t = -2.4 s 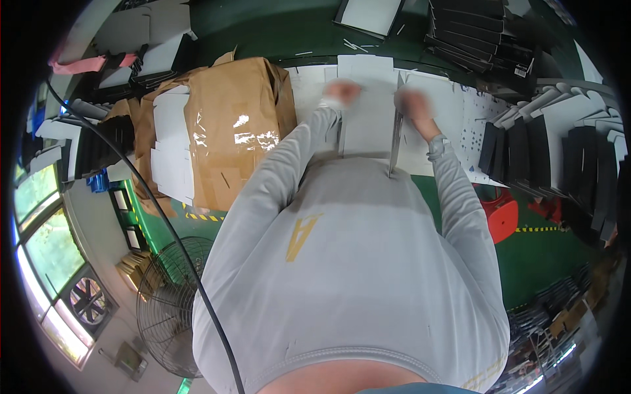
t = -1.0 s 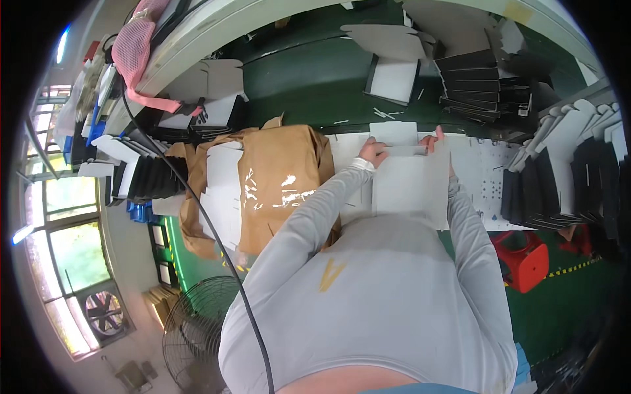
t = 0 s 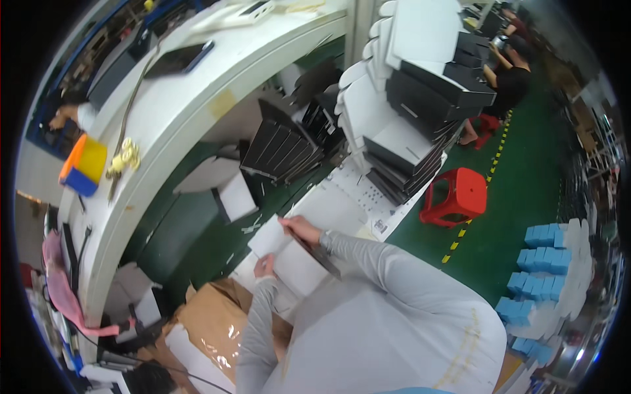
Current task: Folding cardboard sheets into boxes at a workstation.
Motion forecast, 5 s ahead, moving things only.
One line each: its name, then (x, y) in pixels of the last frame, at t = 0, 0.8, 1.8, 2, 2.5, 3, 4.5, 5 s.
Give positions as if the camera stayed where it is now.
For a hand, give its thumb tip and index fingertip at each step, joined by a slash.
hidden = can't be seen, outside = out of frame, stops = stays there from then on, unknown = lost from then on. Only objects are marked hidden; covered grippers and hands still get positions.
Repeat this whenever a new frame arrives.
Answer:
black and white cardboard box: (300, 269) (298, 266) (293, 269) (293, 268) (293, 269) (296, 237) (313, 269) (312, 272)
left hand: (273, 254)/(269, 254) (284, 246)/(276, 251) (277, 255)/(273, 254) (272, 261)/(268, 259) (270, 266)/(265, 262) (300, 277)/(297, 282) (277, 249)/(285, 248) (281, 254)/(283, 249)
right hand: (281, 219)/(285, 232) (274, 221)/(280, 233) (272, 222)/(278, 236) (274, 222)/(280, 236) (273, 224)/(278, 234) (330, 229)/(340, 233) (320, 237)/(313, 226) (322, 250)/(304, 247)

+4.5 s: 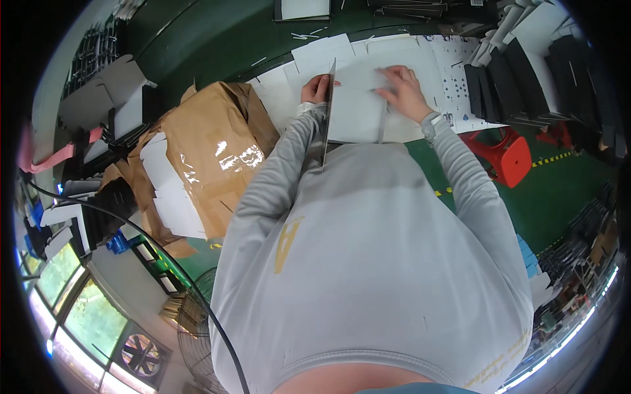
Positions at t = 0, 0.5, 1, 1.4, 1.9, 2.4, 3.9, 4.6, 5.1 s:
left hand: (325, 75)/(333, 78) (323, 83)/(328, 79) (319, 83)/(325, 87) (334, 87)/(336, 92) stops
right hand: (383, 89)/(383, 73) (378, 104)/(360, 89) (367, 102)/(362, 86) (372, 101)/(363, 90) (357, 94)/(358, 89) (367, 95)/(361, 87) (384, 97)/(384, 90) unknown

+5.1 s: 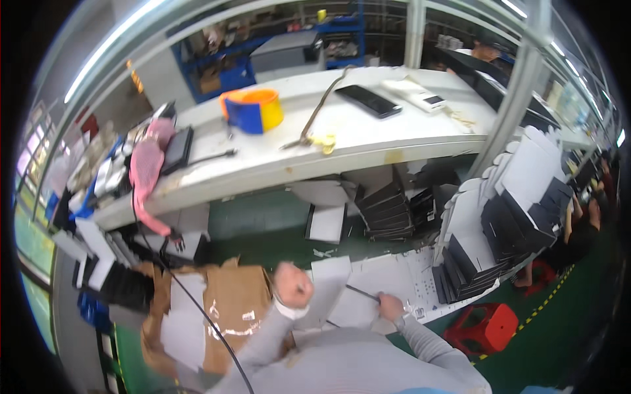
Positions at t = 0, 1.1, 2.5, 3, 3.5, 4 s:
black and white cardboard box: (352, 308) (342, 311) (337, 289) (343, 307) (346, 313) (341, 314)
left hand: (301, 269)/(303, 268) (323, 300)/(316, 301) (346, 307)/(344, 302) (360, 293)/(363, 284) (360, 297)/(359, 293) (346, 291)/(346, 289)
right hand: (376, 304)/(378, 298) (362, 322)/(369, 321) (357, 306)/(357, 305) (370, 292)/(365, 288) (364, 298)/(360, 295) (361, 298)/(362, 298)

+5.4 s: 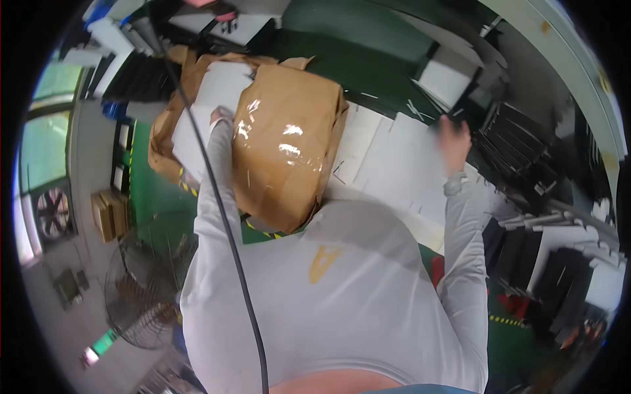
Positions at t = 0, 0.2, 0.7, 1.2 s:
flat white cardboard sheet: (210, 116) (236, 102) (433, 188) (432, 193)
left hand: (230, 112)/(225, 109) (257, 92)/(256, 89) (399, 196)/(417, 176) (394, 196)/(412, 184)
right hand: (447, 116)/(464, 120) (436, 179)/(447, 173) (456, 225)/(472, 228) (463, 237)/(460, 232)

